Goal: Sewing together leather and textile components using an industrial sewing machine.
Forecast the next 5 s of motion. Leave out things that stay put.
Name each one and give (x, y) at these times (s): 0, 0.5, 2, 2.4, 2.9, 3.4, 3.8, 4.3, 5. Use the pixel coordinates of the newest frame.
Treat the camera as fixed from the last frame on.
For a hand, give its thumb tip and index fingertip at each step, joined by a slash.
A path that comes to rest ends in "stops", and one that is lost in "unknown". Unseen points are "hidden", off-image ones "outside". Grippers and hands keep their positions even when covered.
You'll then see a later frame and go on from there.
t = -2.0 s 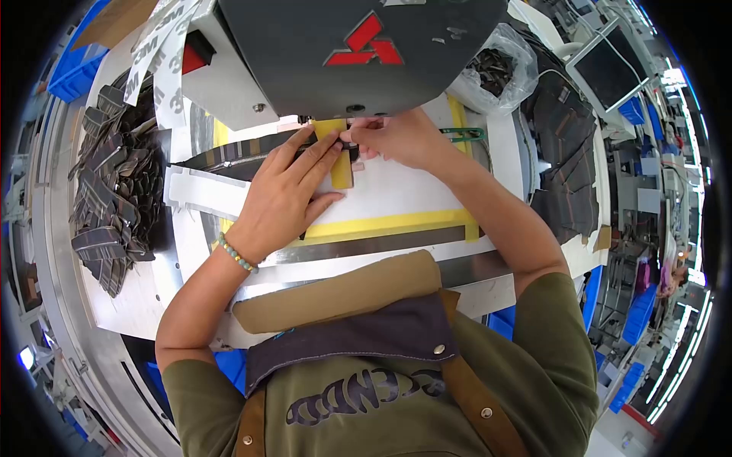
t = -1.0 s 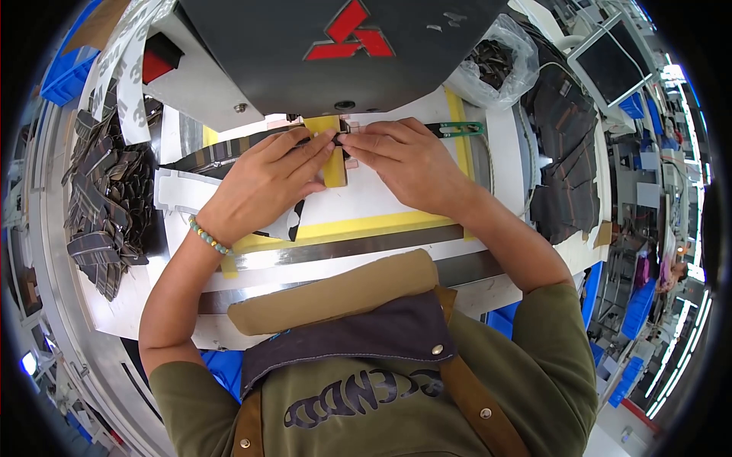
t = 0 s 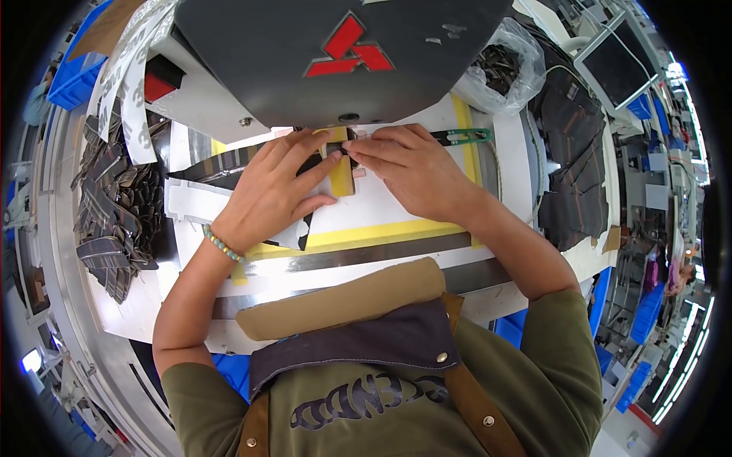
dark striped fabric band with tan and white ends: (222, 167) (227, 163) (220, 151) (249, 155) (263, 156) (257, 169) (303, 158) (354, 147) (367, 148)
left hand: (326, 203)/(336, 156) (326, 200)/(333, 154) (329, 173)/(338, 129) (303, 198)/(328, 154) (237, 214)/(233, 194) (356, 252)/(359, 239) (334, 266)/(354, 247) (361, 215)/(358, 160) (364, 208)/(356, 149)
right hand: (379, 173)/(355, 151) (375, 173)/(361, 156) (384, 140)/(378, 110) (380, 163)/(378, 132) (419, 152)/(408, 134) (371, 220)/(345, 218) (406, 150)/(412, 160) (384, 121)/(390, 121) (403, 114)/(401, 106)

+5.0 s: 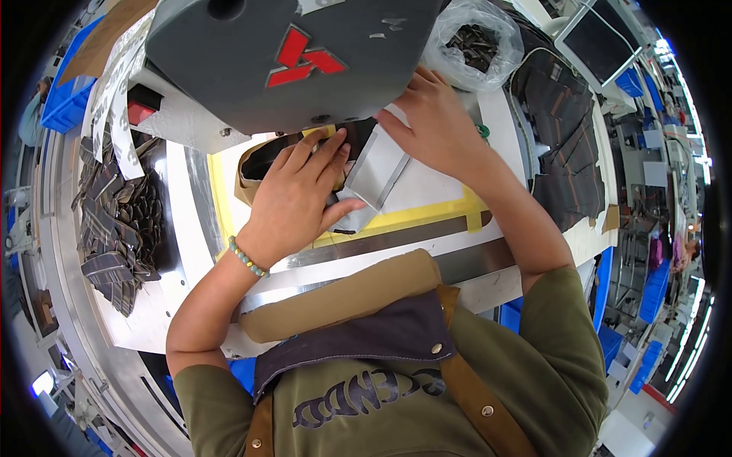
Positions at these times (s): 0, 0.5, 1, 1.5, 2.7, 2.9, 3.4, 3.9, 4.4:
dark striped fabric band with tan and white ends: (352, 146) (347, 149) (352, 154) (347, 152) (344, 149) (343, 145) (333, 146) stops
left hand: (354, 205)/(342, 148) (336, 205)/(332, 153) (337, 202)/(337, 149) (315, 184)/(321, 154) (310, 183)/(318, 148) (310, 179)/(317, 143) (311, 153)/(308, 125) (305, 161)/(306, 128) (314, 179)/(317, 143)
right hand: (384, 110)/(382, 102) (389, 151)/(354, 153) (393, 154)/(362, 157) (395, 154)/(361, 158) (386, 151)/(359, 154) (384, 143)/(357, 147) (380, 121)/(352, 124) (383, 126)/(363, 118) (388, 152)/(379, 151)

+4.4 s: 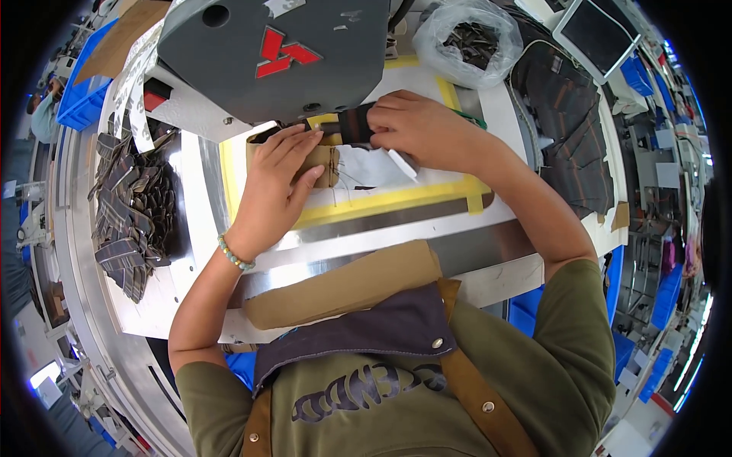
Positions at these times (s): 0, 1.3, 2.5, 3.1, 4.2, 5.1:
dark striped fabric band with tan and white ends: (337, 137) (340, 160) stops
left hand: (315, 170)/(318, 136) (332, 137)/(324, 147) (328, 145)/(325, 139) (330, 172)/(342, 142) (320, 157)/(294, 126) (322, 169)/(322, 126)
right hand: (387, 145)/(378, 143) (377, 159)/(356, 152) (370, 159)/(357, 145) (377, 158)/(359, 142) stops

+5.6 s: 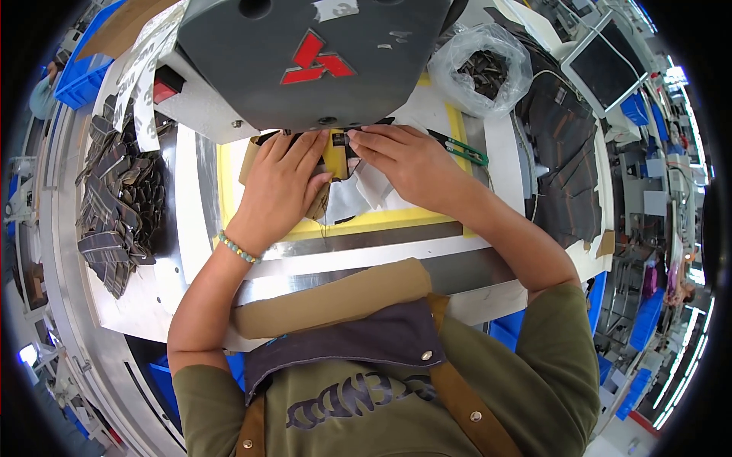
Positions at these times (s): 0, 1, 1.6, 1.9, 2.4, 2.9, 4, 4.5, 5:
dark striped fabric band with tan and white ends: (341, 167) (340, 167) (338, 158) (338, 151) (332, 152) (336, 164) stops
left hand: (326, 175)/(326, 130) (326, 173)/(325, 132) (317, 163)/(317, 127) (313, 160)/(315, 129) (302, 162)/(309, 127) (308, 171)/(321, 131) stops
right hand: (380, 164)/(357, 145) (387, 160)/(360, 143) (383, 148)/(358, 131) (382, 138)/(363, 125) (377, 146)/(364, 140) (380, 153)/(373, 149) (382, 154)/(377, 147) stops

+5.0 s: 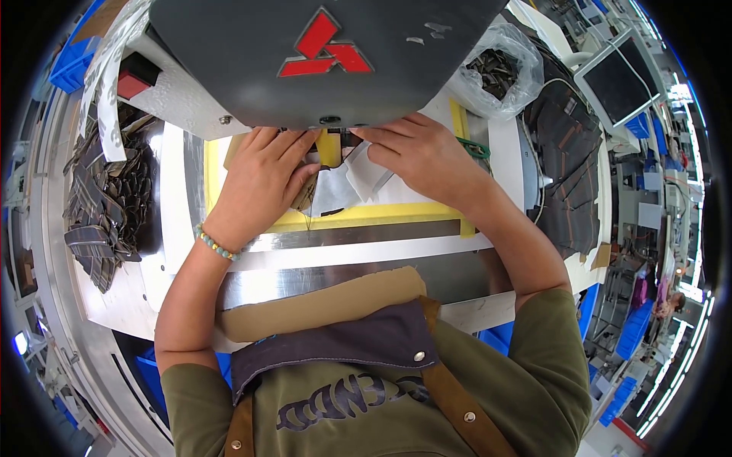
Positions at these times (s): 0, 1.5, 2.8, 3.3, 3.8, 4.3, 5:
dark striped fabric band with tan and white ends: (335, 163) (336, 162) (335, 161) (335, 163) (335, 164) (331, 157) (318, 161)
left hand: (308, 167)/(318, 128) (311, 166)/(314, 130) (310, 164)/(311, 130) (311, 165)/(313, 131) (311, 166)/(313, 133) (303, 159)/(303, 128) (289, 155)/(282, 141)
right hand: (386, 159)/(377, 152) (389, 157)/(379, 150) (390, 155)/(381, 149) (390, 158)/(379, 151) (391, 160)/(381, 154) (391, 154)/(379, 148) (362, 144)/(358, 128)

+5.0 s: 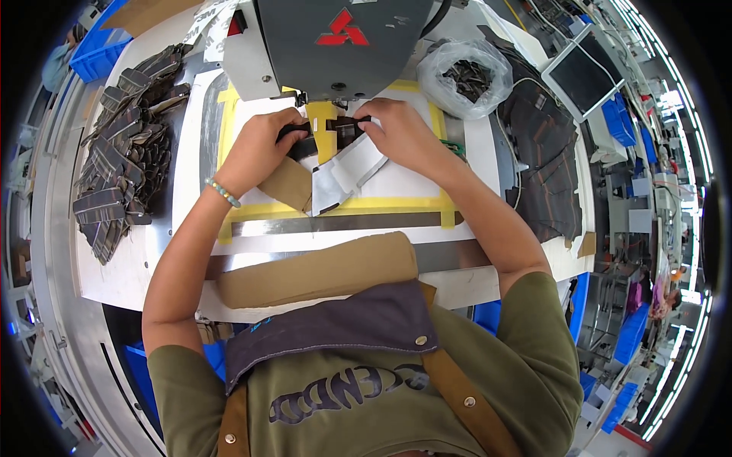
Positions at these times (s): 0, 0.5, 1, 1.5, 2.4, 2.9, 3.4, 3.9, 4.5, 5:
dark striped fabric band with tan and white ends: (323, 146) (325, 197) (331, 196) (308, 187) (506, 157) (574, 329) hidden hidden hidden hidden
green thread snips: (453, 149) (428, 147) (347, 160) (361, 144) (443, 148) stops
tan fabric strip: (318, 271) (318, 271) (318, 271) (318, 271) (318, 271) (318, 271) (318, 271) (347, 268) (330, 266) (331, 267)
left hand: (300, 136)/(294, 126) (296, 192)/(293, 181) (312, 187)/(306, 180) (286, 179)/(278, 178) (264, 258)/(238, 204) (183, 452)/outside unknown
right hand: (361, 130)/(358, 118) (436, 159)/(424, 137) (356, 157)/(349, 158) (359, 153)/(366, 143) (550, 197)/(544, 205) (628, 279)/(621, 283) (386, 258)/(384, 231) (369, 252)/(373, 245) (357, 245)/(361, 241) (357, 252)/(362, 238)

